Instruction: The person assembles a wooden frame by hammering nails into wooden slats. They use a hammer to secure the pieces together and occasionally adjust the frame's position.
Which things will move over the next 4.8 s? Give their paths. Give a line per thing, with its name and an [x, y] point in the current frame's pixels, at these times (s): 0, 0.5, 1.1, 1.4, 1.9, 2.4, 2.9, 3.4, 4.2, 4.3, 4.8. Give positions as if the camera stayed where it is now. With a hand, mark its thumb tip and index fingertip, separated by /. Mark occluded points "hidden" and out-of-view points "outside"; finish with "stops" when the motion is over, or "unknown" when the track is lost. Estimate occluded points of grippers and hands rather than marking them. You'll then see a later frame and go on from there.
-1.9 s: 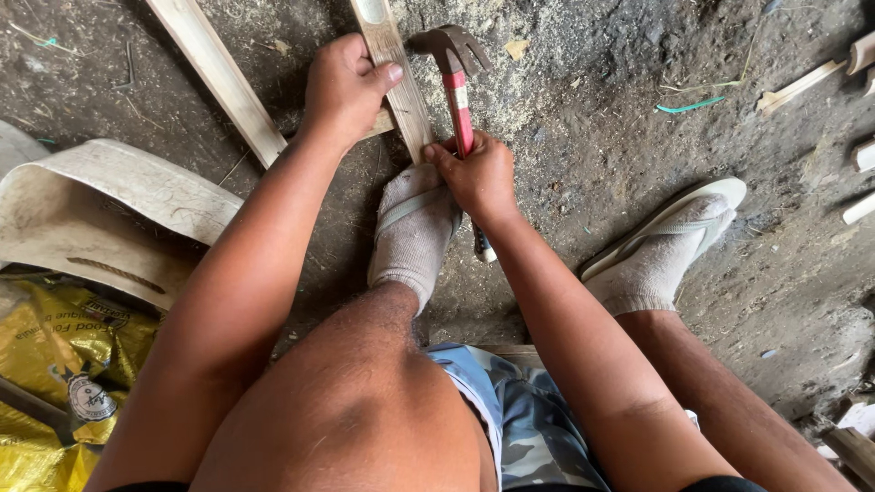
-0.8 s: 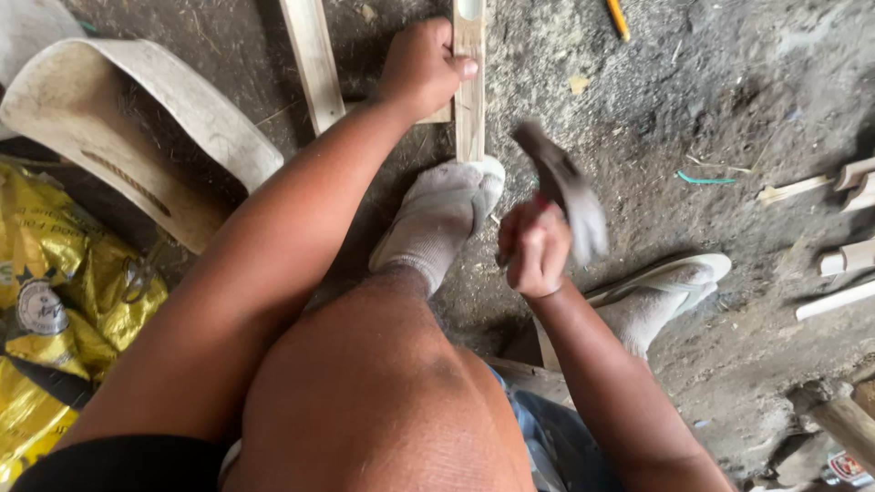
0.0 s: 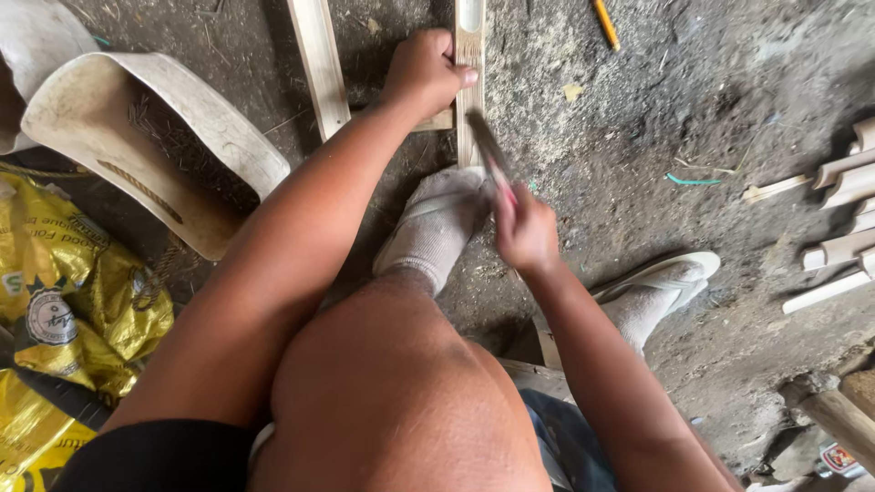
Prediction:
claw hammer with red handle: [500, 184] [549, 158] [622, 52] [622, 52] [622, 52] [622, 52] [622, 52] [622, 52] [622, 52] [622, 52] [612, 164]
ladder-shaped bamboo slat frame: [469, 48] [475, 2] outside outside outside [450, 11] [441, 9] [437, 2] outside outside outside
left hand: [470, 72]/[460, 69] [468, 67]/[447, 64] [348, 19]/outside [409, 86]/[401, 61] [197, 81]/[184, 54] [235, 124]/[230, 119] [248, 160]/[245, 153] [248, 181]/[244, 168] [254, 177]/[253, 165] [249, 164]/[249, 156] [303, 18]/outside
right hand: [507, 200]/[506, 196] [547, 172]/[546, 190] [464, 120]/[512, 92] [578, 117]/[609, 93] [527, 204]/[552, 174] [546, 80]/[565, 48] outside outside outside outside [582, 201]/[612, 192]

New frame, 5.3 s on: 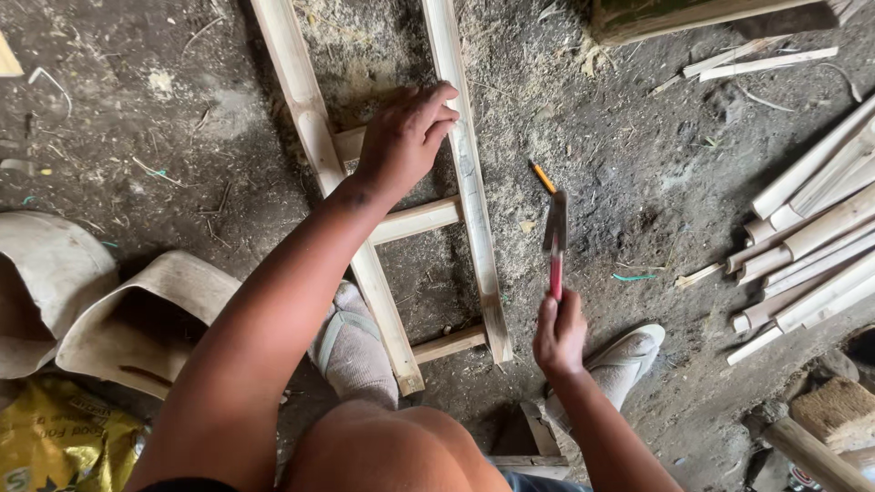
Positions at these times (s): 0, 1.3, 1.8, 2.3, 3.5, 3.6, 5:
claw hammer with red handle: [556, 267] [487, 85] [482, 87] [486, 86] [511, 148] [504, 157] [570, 220]
left hand: [454, 116]/[454, 96] [427, 130]/[418, 83] [422, 134]/[415, 96] [423, 139]/[417, 96] [445, 158]/[415, 60] [445, 158]/[416, 58] [448, 154]/[422, 52]
right hand: [552, 297]/[551, 293] [454, 137]/[461, 145] [449, 138]/[456, 145] [450, 137]/[456, 145] [519, 177]/[497, 204] [518, 183]/[499, 212] [509, 241]/[495, 244]

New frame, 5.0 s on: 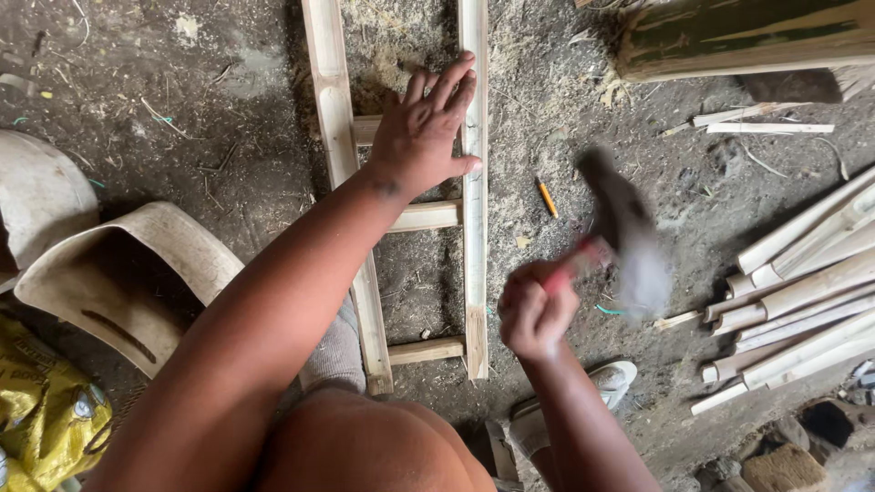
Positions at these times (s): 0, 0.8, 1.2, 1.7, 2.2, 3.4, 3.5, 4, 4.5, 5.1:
claw hammer with red handle: [591, 253] [514, 192] [524, 208] [530, 247] [538, 243] [573, 220] [569, 225] [561, 300] [536, 309] [542, 337]
ladder-shaped bamboo slat frame: [421, 216] [422, 212] [420, 220] [410, 215] [410, 215] [397, 222] [399, 223] [402, 224] [403, 221] [395, 227]
left hand: [473, 173]/[466, 73] [474, 173]/[470, 69] [463, 168]/[446, 81] [188, 298]/[180, 292] [195, 310]/[200, 301] [483, 296]/[488, 296] [484, 296]/[488, 296] [456, 233]/[464, 234] [475, 210]/[475, 213] [483, 252]/[473, 164]
right hand: [527, 265]/[510, 266] [513, 235]/[510, 244] [507, 247]/[510, 264] [502, 267]/[507, 279] [523, 273]/[527, 281] [584, 245]/[569, 226] [584, 247]/[570, 226] [533, 311]/[525, 318] [523, 332]/[504, 322] [519, 344]/[510, 335]

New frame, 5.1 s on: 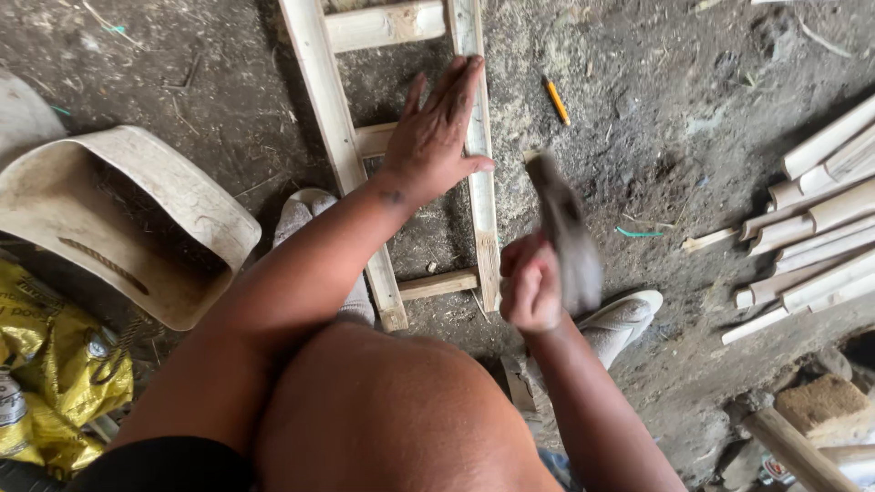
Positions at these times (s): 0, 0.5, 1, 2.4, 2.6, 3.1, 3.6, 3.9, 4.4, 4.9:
claw hammer with red handle: [554, 243] [535, 184] [511, 211] [567, 210] [567, 210] [569, 192] [595, 195] [569, 168] [533, 143] [511, 139]
ladder-shaped bamboo slat frame: [390, 139] [384, 143] [379, 149] [422, 121] [415, 117] [417, 126] stops
left hand: [490, 168]/[470, 57] [490, 168]/[475, 55] [487, 174]/[470, 63] [329, 35]/[345, 57] [325, 32]/[342, 45] [119, 230]/[104, 222] [237, 218]/[243, 214] [198, 202]/[189, 203] [350, 150]/[350, 132] [378, 73]/[381, 62]
right hand: [529, 254]/[520, 248] [529, 205]/[529, 203] [526, 230]/[528, 216] [513, 163]/[497, 189] [505, 152]/[493, 177] [567, 205]/[585, 199] [575, 226]/[589, 229] [530, 198]/[565, 197] [508, 179]/[535, 168] unknown

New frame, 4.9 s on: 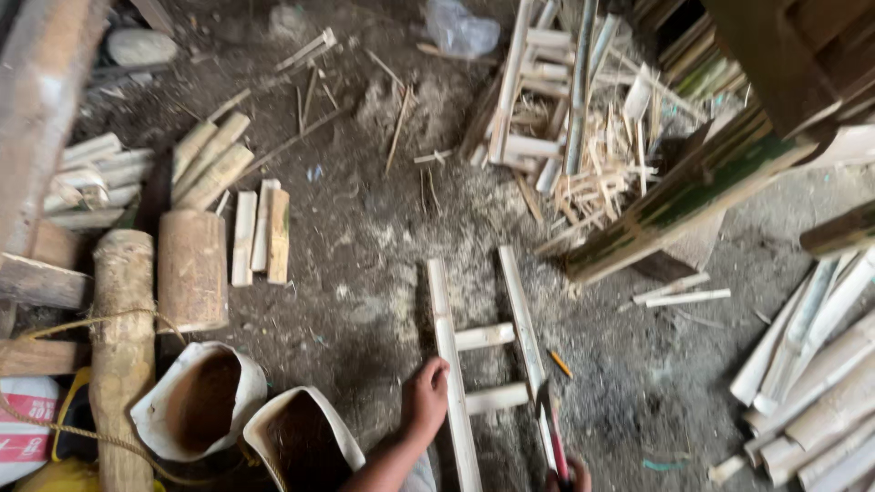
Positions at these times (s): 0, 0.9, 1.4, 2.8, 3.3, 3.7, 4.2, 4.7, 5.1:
claw hammer with red handle: [522, 405] [486, 391] [477, 381] [491, 380] [473, 385] [516, 416] [507, 436] [530, 436] [542, 417]
left hand: [443, 374]/[445, 368] [445, 341]/[444, 340] [442, 342]/[441, 340] [455, 363]/[438, 375] [456, 367]/[442, 385] [395, 394]/[388, 390] [350, 465]/[340, 456] [362, 416]/[359, 410] [461, 387]/[465, 380]

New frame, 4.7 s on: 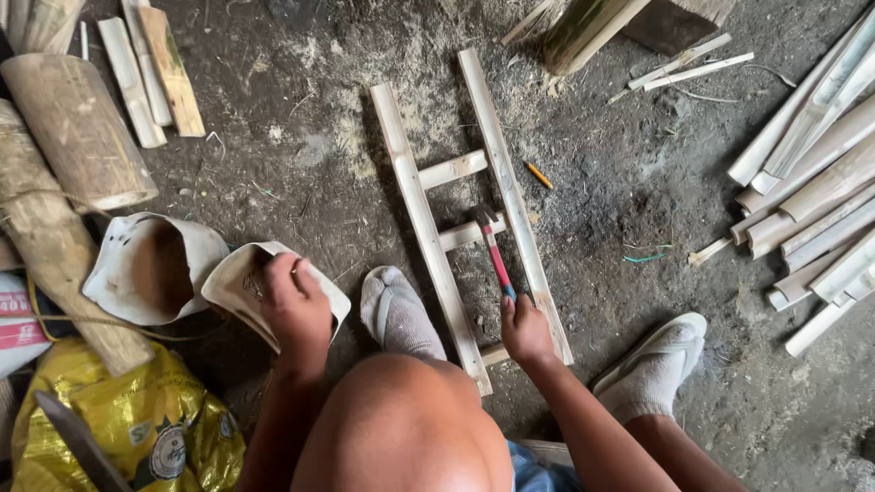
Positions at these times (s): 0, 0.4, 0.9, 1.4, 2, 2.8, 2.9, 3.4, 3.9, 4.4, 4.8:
claw hammer with red handle: [496, 260] [511, 243] [363, 269] [389, 271] [437, 250] [514, 212] [513, 208] [518, 208] [504, 195] [542, 232] [507, 210]
ladder-shaped bamboo slat frame: [470, 231] [470, 231] [470, 231] [470, 231] [470, 231] [454, 241] stops
left hand: [308, 260]/[303, 254] [416, 219]/[420, 212] [263, 312]/[242, 285] [257, 293]/[252, 293] [262, 302]/[253, 303] [473, 157]/[473, 159] [473, 157]/[473, 159] [473, 156]/[473, 161] [489, 181]/[463, 117] stops
right hand: [505, 296]/[513, 312] [510, 285]/[512, 300] [389, 305]/[399, 311] [407, 310]/[418, 323] [448, 289]/[450, 305] [516, 251]/[514, 271] [515, 249]/[514, 268] [515, 250]/[516, 261] [512, 238]/[512, 250] [523, 249]/[521, 250] [519, 246]/[526, 257]

